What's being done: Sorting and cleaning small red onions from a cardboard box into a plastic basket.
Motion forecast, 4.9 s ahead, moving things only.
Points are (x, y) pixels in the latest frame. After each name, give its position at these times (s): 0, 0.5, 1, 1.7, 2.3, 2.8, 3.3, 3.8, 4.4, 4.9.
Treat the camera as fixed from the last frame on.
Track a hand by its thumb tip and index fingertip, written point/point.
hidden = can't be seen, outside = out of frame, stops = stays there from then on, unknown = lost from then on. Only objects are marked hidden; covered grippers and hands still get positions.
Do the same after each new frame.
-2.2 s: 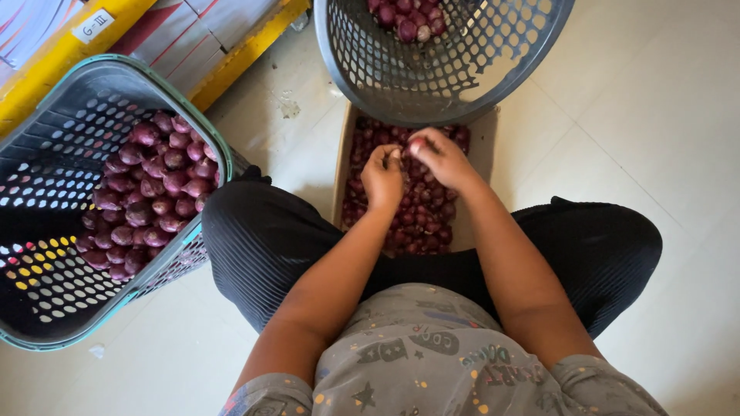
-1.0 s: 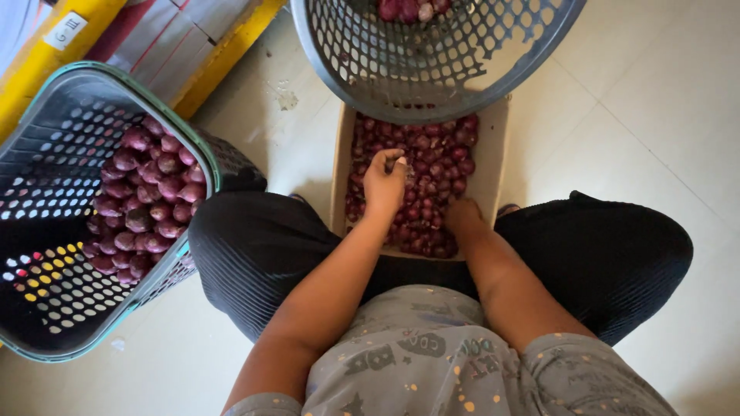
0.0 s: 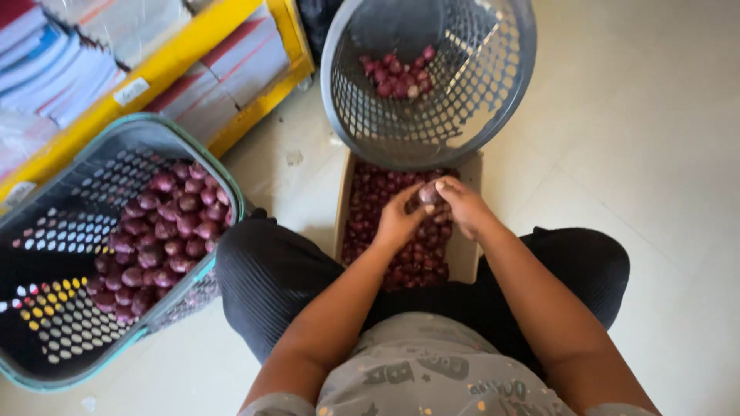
dull purple onion: (429, 193) (441, 188) (427, 56) stops
glossy red onion: hidden hidden hidden hidden (431, 184) (441, 190) (440, 194) (440, 200) (459, 189) (454, 198)
left hand: (431, 207)/(421, 185) (427, 203)/(420, 204) (410, 202)/(404, 194) (384, 170)/(433, 178) (409, 186)/(403, 176) (431, 191)/(430, 189) (426, 188)/(421, 195) (427, 187)/(434, 194) (428, 191)/(429, 206) (441, 201)/(446, 186)
right hand: (440, 183)/(431, 190) (442, 184)/(436, 189) (464, 174)/(457, 175) (439, 232)/(441, 216) (439, 179)/(429, 176) (439, 197)/(434, 180) (439, 195)/(437, 189) (448, 189)/(437, 197) (463, 172)/(452, 198) (452, 177)/(450, 203)

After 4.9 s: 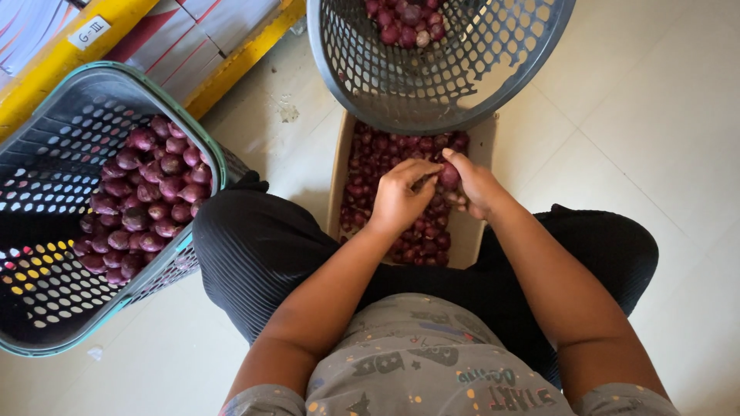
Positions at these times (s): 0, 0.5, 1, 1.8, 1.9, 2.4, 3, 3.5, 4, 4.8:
glossy red onion: (449, 174) (446, 179) (449, 174) (444, 173) (442, 175) (439, 179) (440, 171) (444, 163) (432, 170) (433, 174)
left hand: (433, 180)/(439, 164) (437, 181)/(433, 175) (435, 177)/(434, 168) (432, 175)/(429, 169) (431, 179)/(425, 172) (427, 184)/(423, 179) (426, 179)/(421, 170) (434, 176)/(430, 172) (439, 180)/(429, 146) (432, 188)/(435, 149)
right hand: (447, 152)/(445, 180) (444, 154)/(447, 185) (450, 151)/(443, 180) (446, 155)/(437, 173) (443, 158)/(437, 173) (432, 166)/(446, 174) (447, 159)/(438, 165) (455, 153)/(439, 151) (441, 168)/(435, 155) (441, 182)/(440, 158)

